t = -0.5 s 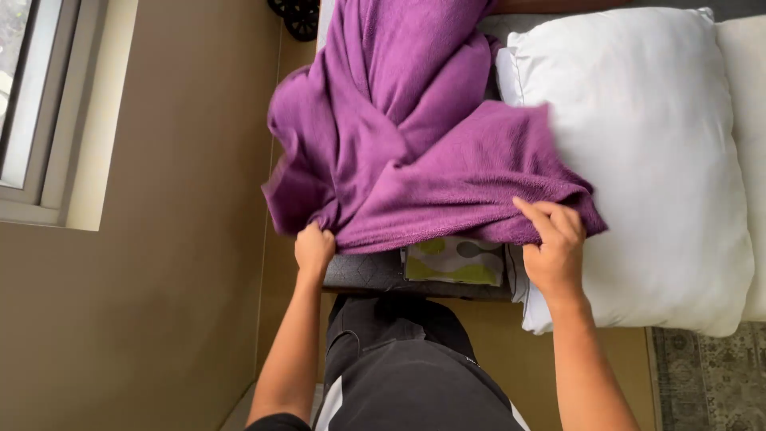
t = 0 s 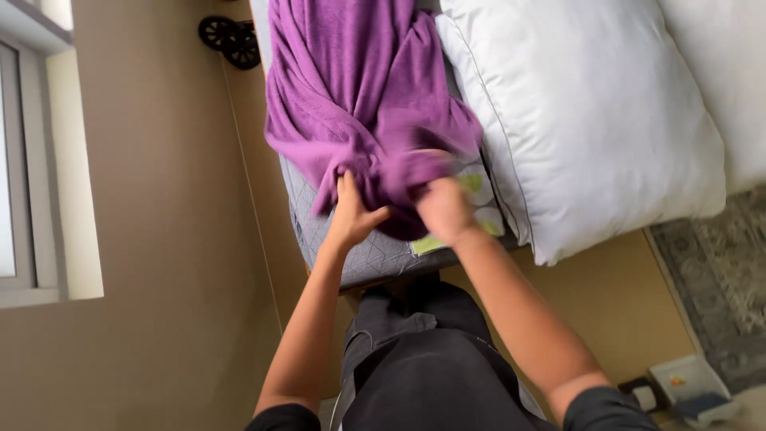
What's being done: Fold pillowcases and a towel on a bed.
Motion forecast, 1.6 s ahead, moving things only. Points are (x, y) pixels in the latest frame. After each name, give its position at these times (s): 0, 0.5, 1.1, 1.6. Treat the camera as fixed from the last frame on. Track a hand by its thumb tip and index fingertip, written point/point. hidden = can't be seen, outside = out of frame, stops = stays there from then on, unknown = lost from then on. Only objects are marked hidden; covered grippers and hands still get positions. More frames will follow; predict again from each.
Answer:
purple towel: (365, 108) (352, 120) (370, 132) (299, 34)
left hand: (368, 200)/(342, 171) (339, 251)/(349, 253) (338, 262)/(347, 268) (335, 83)/(314, 81)
right hand: (421, 192)/(415, 180) (445, 253)/(452, 247) (415, 75)/(401, 89) (362, 37)/(357, 19)

